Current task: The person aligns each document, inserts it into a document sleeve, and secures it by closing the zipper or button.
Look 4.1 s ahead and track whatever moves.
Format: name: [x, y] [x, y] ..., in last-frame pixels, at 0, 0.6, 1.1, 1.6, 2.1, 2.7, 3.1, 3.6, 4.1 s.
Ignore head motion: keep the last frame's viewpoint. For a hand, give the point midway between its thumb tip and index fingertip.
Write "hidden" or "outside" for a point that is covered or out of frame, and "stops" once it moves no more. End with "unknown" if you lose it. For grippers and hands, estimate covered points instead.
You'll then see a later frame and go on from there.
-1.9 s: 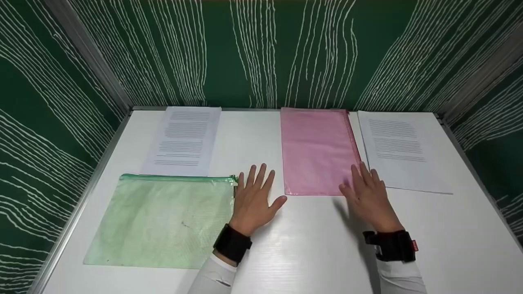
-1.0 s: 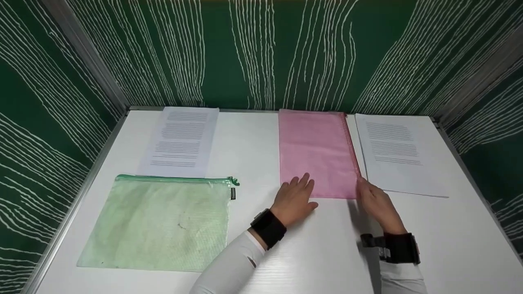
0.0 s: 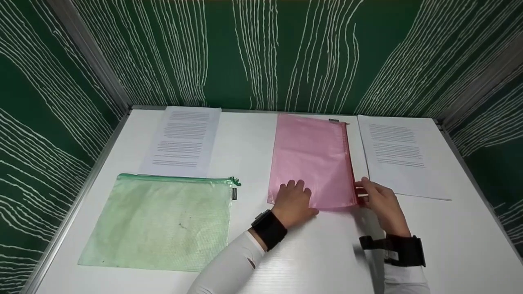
pink mesh zipper document sleeve: [312, 161] [307, 161] [305, 164] [300, 167] [301, 166] [318, 155] [326, 147] [327, 145] [315, 147]
left hand: [321, 204] [318, 204] [306, 191] [307, 183] [269, 152] [275, 157] [276, 165] [275, 163] [271, 159]
right hand: [369, 180] [357, 181] [358, 184] [350, 187] [359, 183] [375, 181] [379, 180] [369, 180] [358, 191]

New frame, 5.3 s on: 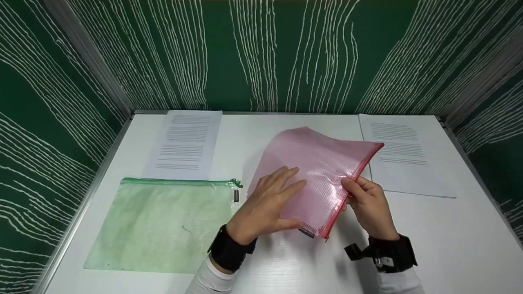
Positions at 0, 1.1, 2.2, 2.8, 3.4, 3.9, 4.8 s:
pink mesh zipper document sleeve: [306, 176] [298, 174] [295, 172] [294, 171] [293, 170] [292, 172] [293, 176]
left hand: [314, 202] [312, 186] [312, 190] [306, 187] [307, 189] [312, 191] [325, 202]
right hand: [351, 179] [341, 185] [330, 203] [328, 202] [324, 203] [323, 207] [327, 208]

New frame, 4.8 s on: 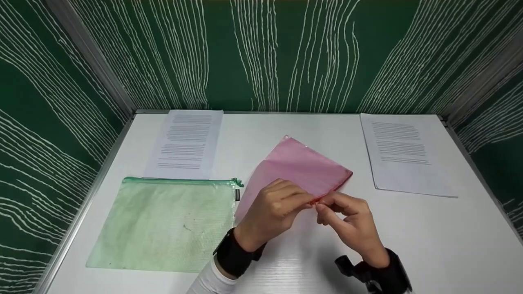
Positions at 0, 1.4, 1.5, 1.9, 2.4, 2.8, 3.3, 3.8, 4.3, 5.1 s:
left hand: [326, 201] [324, 198] [323, 197] [323, 197] [319, 195] [319, 195] [317, 195] [316, 194] [315, 193] [311, 191]
right hand: [328, 207] [331, 205] [331, 204] [333, 203] [331, 202] [332, 201] [333, 200] [332, 198] stops

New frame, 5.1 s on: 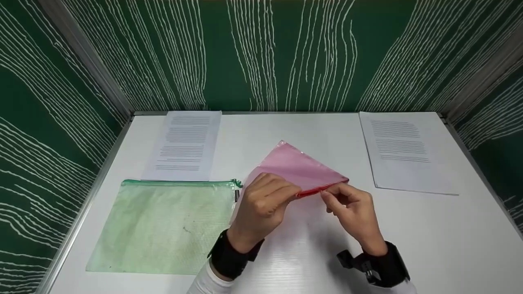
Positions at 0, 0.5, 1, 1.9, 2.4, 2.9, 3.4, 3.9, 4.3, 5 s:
right hand: [334, 195] [334, 194] [335, 193] [336, 192] [337, 191] [337, 191] [340, 191] [341, 189] stops

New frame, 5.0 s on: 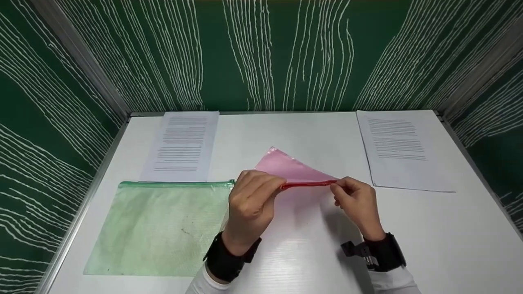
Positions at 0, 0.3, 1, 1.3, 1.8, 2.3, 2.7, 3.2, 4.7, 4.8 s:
right hand: [342, 187] [342, 186] [344, 186] [347, 186] [348, 185] [350, 185] [351, 185] [351, 185] stops

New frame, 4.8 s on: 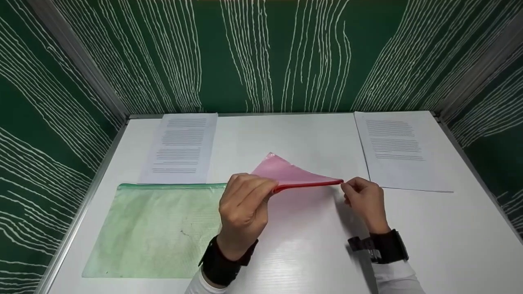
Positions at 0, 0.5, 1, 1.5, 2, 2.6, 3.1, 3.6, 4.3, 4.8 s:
pink mesh zipper document sleeve: [281, 180] [282, 180] [281, 179] [281, 180] [281, 180] [281, 181] [284, 188] [288, 189] [301, 185] [310, 178]
left hand: [289, 183] [289, 184] [286, 183] [284, 184] [285, 183] [284, 181] [290, 183] [310, 193] [289, 176] [263, 161]
right hand: [354, 186] [356, 186] [358, 185] [359, 185] [360, 185] [357, 186] [340, 185] [317, 200] [348, 188] [364, 180]

